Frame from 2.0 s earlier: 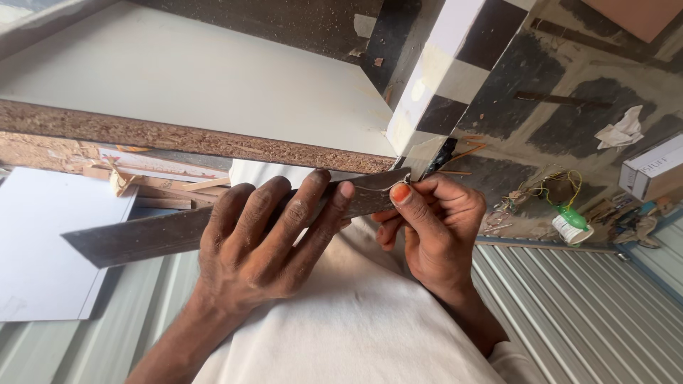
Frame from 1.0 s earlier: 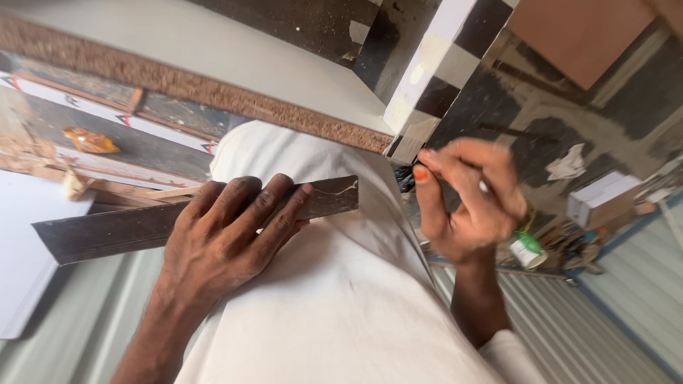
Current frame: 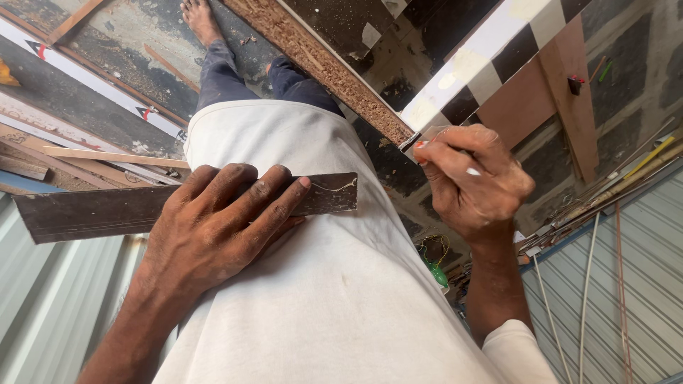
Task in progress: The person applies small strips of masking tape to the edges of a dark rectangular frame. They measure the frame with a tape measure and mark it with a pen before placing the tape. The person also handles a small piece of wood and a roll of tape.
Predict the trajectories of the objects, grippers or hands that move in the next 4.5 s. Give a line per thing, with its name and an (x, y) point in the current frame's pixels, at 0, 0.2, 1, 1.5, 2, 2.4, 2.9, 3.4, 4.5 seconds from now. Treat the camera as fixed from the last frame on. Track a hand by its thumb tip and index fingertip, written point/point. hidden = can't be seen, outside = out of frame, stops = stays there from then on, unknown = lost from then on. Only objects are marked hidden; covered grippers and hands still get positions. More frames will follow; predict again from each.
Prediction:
dark brown laminate strip: (190, 206) (195, 203) (195, 180) outside (216, 9) (213, 7) (231, 14) stops
left hand: (274, 216)/(303, 185) (277, 214)/(307, 183) (293, 199)/(332, 184) (327, 93)/(378, 105) (325, 122)/(373, 126) (329, 128)/(373, 125) (335, 127)/(379, 120) (338, 129)/(378, 122) (337, 119)/(381, 122)
right hand: (412, 151)/(418, 145) (419, 149)/(411, 150) (437, 152)/(454, 132) (390, 173)/(425, 126) (373, 157)/(406, 129) (449, 162)/(486, 121) (436, 144)/(484, 115) (438, 139)/(487, 117) (429, 146)/(482, 124)

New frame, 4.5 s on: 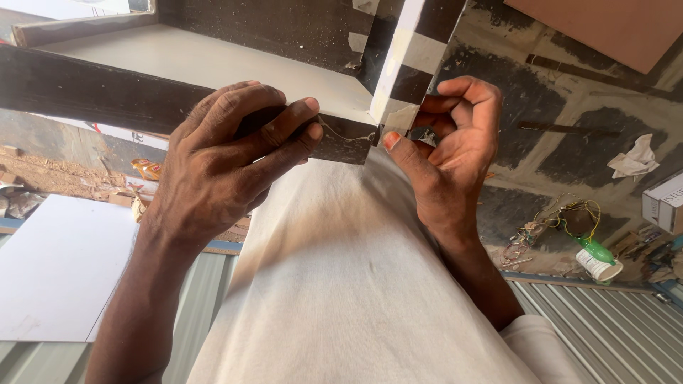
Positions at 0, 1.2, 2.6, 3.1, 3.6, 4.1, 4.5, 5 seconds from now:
dark brown laminate strip: (176, 109) (178, 110) (180, 106) (187, 107) (187, 109) (181, 105) (189, 107) (192, 95)
left hand: (298, 142)/(324, 133) (299, 143)/(320, 133) (301, 140)/(323, 134) (300, 140)/(324, 137) (299, 141)/(325, 139) (305, 146)/(324, 128) (293, 148)/(322, 135) (289, 153)/(318, 143)
right hand: (389, 134)/(443, 90) (388, 135)/(436, 97) (390, 131)/(439, 96) (389, 131)/(441, 91) (389, 133)/(439, 91) (365, 143)/(400, 111) (367, 144)/(415, 122) (376, 145)/(379, 133)

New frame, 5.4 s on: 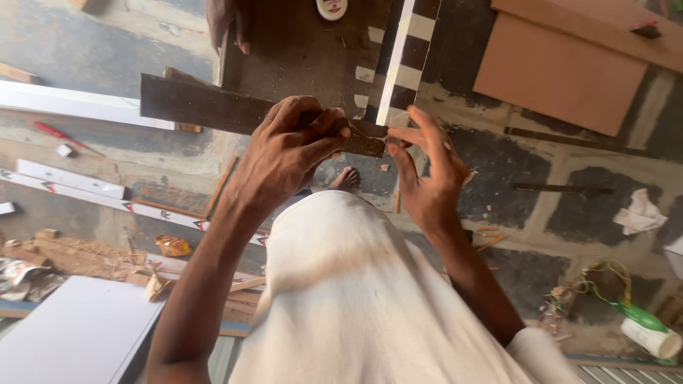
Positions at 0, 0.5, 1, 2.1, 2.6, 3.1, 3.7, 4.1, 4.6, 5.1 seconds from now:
dark brown laminate strip: (263, 117) (250, 111) (250, 115) (233, 119) (232, 123) (230, 125) (228, 124) (232, 119) (303, 76) (303, 33)
right hand: (387, 144)/(413, 110) (387, 127)/(379, 108) (388, 139)/(381, 117) (381, 163)/(386, 135) (389, 159)/(382, 135) (427, 153)/(438, 142) (419, 156)/(429, 149) (418, 141)/(435, 113) (364, 118)/(405, 71) (375, 114)/(425, 64)

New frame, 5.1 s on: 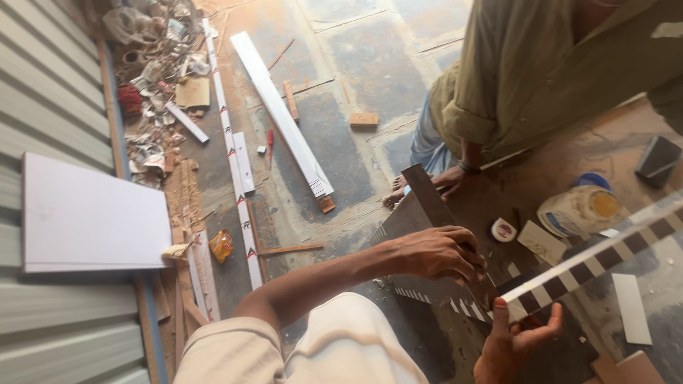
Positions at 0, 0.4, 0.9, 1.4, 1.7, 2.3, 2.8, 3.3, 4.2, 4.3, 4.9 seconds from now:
dark brown laminate strip: (449, 235) (440, 262) (423, 349) outside outside outside stops
left hand: (459, 288)/(479, 282) (453, 307)/(484, 289) outside outside/(424, 381) outside outside outside outside outside outside outside
right hand: (499, 297)/(554, 305) (492, 360)/(496, 353) outside outside outside outside outside outside outside outside outside

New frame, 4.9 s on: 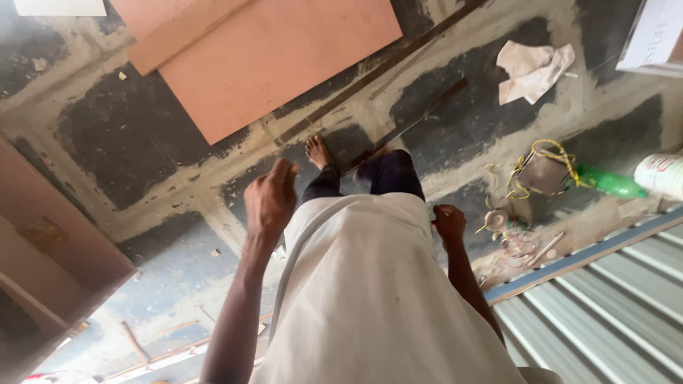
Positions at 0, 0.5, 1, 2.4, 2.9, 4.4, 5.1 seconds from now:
left hand: (293, 167)/(290, 174) (351, 137)/(334, 152) (314, 170)/(306, 185) (101, 366)/(116, 359) outside outside outside
right hand: (434, 205)/(434, 204) (468, 107)/(468, 107) (424, 14)/(425, 13) outside outside outside outside

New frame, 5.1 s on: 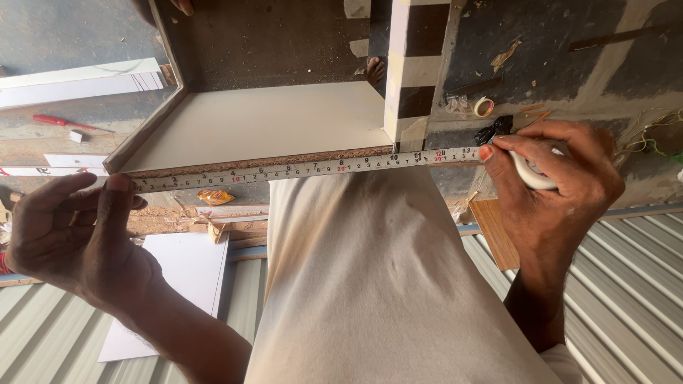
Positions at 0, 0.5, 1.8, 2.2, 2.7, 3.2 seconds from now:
white and purple tape measure: (535, 170) (528, 165) (482, 234) (539, 174) outside outside
left hand: (122, 183)/(97, 187) (117, 180)/(95, 183) (664, 252)/(608, 256) outside outside outside
right hand: (482, 149)/(503, 145) (480, 148)/(500, 145) (489, 213)/(478, 220) (547, 163)/(536, 165) outside outside

